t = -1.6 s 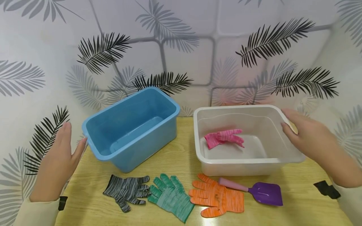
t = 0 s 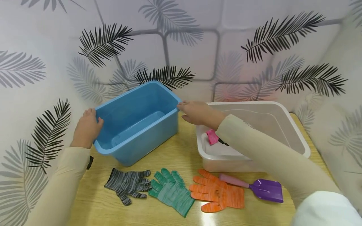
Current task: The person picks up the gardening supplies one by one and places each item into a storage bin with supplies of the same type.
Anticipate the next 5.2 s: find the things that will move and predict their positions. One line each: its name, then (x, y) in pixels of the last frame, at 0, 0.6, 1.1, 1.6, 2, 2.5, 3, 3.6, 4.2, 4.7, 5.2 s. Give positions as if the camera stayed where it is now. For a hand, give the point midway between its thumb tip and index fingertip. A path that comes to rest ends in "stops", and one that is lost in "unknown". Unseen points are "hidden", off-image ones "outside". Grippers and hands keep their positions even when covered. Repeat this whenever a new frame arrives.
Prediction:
blue plastic storage bin: (136, 123) (136, 124) (137, 123) (138, 124) (139, 125) (140, 126) (141, 127) (143, 128) (144, 130) (146, 131) (147, 132)
left hand: (104, 114) (105, 114) (107, 112) (109, 110) (112, 110) (115, 109) (117, 109) (120, 108) (122, 109) (124, 109) (126, 110)
right hand: (181, 112) (180, 111) (180, 113) (183, 120) (185, 126) (184, 133) (182, 141) (182, 144) (183, 149) (185, 153) (186, 155)

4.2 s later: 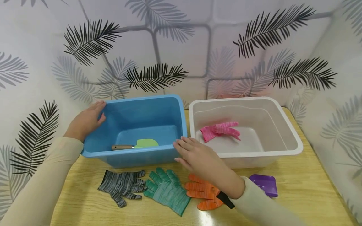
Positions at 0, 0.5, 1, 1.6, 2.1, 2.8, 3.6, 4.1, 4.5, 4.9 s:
left hand: (112, 109) (115, 110) (116, 110) (117, 110) (116, 110) (116, 110) (105, 109) (87, 139) (91, 171) (106, 172)
right hand: (176, 149) (178, 153) (179, 155) (181, 155) (219, 134) (274, 112) (274, 113) (276, 108) stops

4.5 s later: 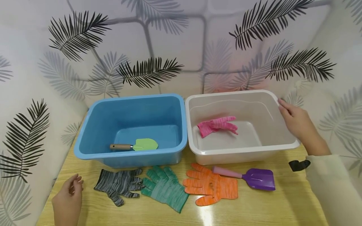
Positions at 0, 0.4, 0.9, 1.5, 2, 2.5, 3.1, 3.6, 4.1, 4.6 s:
gray and black knit glove: (119, 184) (119, 184) (120, 183) (121, 183) (124, 185) (123, 187) (128, 189) (135, 189) (171, 193) (201, 169)
left hand: (86, 171) (101, 171) (113, 170) (115, 171) (115, 174) (113, 175) (126, 177) (137, 177) (161, 176) (193, 157)

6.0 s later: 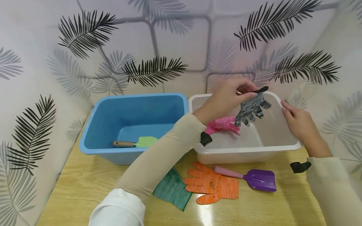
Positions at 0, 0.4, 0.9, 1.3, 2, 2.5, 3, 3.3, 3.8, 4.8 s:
gray and black knit glove: (252, 107) (253, 115) (239, 115) (241, 126) (234, 132) (225, 134) stops
left hand: (251, 96) (252, 104) (242, 103) (246, 113) (235, 116) (231, 113) (238, 112) (243, 104) (254, 106) (207, 147)

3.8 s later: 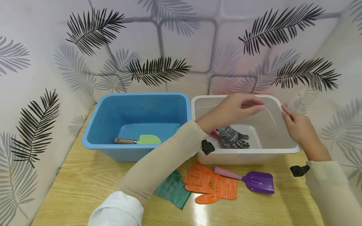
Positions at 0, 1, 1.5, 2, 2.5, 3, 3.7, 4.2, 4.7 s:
green knit glove: (172, 188) (172, 188) (172, 188) (172, 188) (166, 181) (163, 177) (160, 173) (160, 170) (164, 170)
left hand: (257, 108) (209, 146) (192, 159) (185, 172) (185, 184) (182, 181) (177, 176) (176, 169) (179, 167)

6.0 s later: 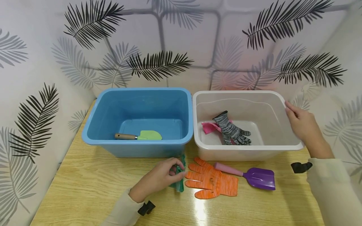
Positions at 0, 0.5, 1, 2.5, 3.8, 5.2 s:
green knit glove: (179, 176) (184, 175) (191, 179) (237, 163) (243, 108) (233, 122)
left hand: (186, 168) (188, 170) (193, 170) (241, 149) (243, 96) (235, 107)

